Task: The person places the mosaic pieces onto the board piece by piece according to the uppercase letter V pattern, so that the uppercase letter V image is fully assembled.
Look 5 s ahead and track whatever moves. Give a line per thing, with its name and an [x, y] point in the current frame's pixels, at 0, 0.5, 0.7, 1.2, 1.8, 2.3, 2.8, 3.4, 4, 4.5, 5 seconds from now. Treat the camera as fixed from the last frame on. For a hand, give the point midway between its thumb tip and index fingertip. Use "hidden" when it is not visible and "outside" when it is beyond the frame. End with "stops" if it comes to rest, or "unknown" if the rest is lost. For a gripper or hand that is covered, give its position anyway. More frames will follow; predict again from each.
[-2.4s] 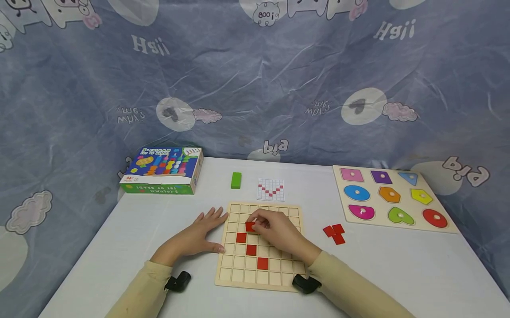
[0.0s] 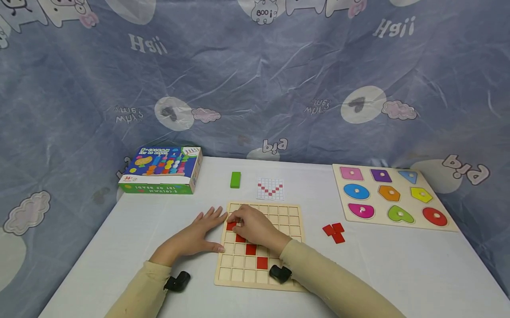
right hand: [237, 226] [239, 224] [240, 224] [247, 227] [264, 232] [275, 236] [288, 236] [305, 237] [326, 233] [332, 231] [324, 235]

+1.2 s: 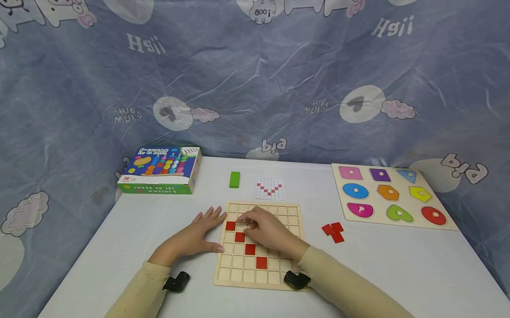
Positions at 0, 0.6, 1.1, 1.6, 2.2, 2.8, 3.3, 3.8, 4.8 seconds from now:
right hand: [246, 227] [264, 232] [274, 235] [287, 236] [304, 236] [325, 232] [331, 230] [323, 235] [322, 237]

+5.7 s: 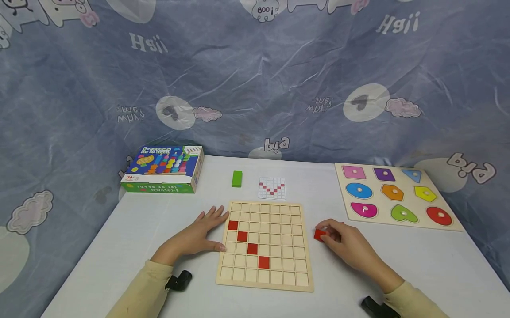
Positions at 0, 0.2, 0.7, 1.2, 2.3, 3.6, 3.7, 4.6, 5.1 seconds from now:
red square mosaic tile: [320, 234] [318, 235] [314, 238] [306, 239] [286, 248] [276, 251] stops
right hand: [325, 234] [324, 235] [320, 238] [313, 239] [292, 248] [283, 252] [283, 253] [281, 252] [286, 250]

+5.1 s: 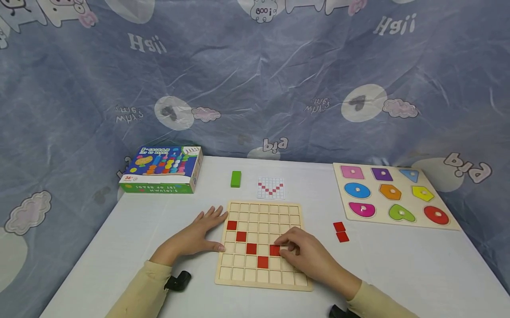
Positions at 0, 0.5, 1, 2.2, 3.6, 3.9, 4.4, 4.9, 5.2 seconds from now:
red square mosaic tile: [343, 237] [343, 237] hidden [342, 236] [331, 240] [331, 240] [330, 241] [325, 239] [322, 238]
right hand: [284, 249] [295, 247] [314, 243] [344, 237] [334, 242] [334, 242] [333, 242] [331, 239] [328, 237]

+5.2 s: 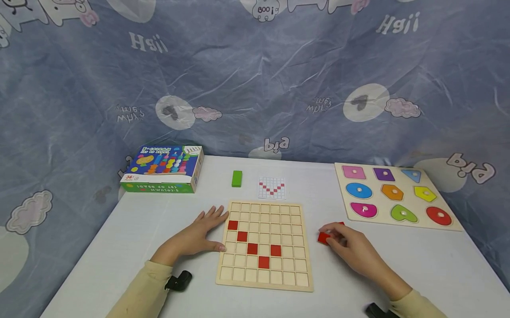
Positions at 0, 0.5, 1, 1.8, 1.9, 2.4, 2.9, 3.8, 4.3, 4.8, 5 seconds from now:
red square mosaic tile: [324, 238] [313, 236] [301, 237] [289, 239] stops
right hand: [330, 237] [320, 235] [307, 237] [294, 240] [294, 240] [293, 240] [291, 240] [292, 240] [297, 238] [313, 236] [324, 232]

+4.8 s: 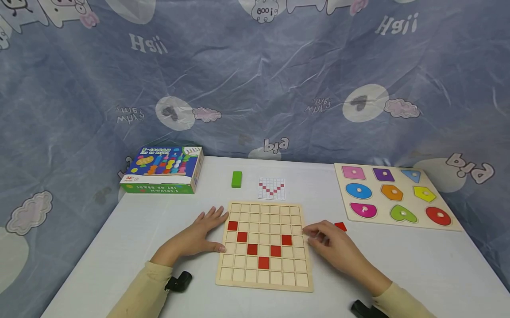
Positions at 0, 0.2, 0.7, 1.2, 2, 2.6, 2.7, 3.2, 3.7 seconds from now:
red square mosaic tile: [340, 226] [340, 226] [340, 226] [336, 231] [330, 235] [329, 235] [328, 235] [325, 233] [317, 231]
right hand: [313, 236] [323, 232] [341, 228] [340, 231] [334, 236] [334, 236] [334, 235] [332, 232] [325, 230]

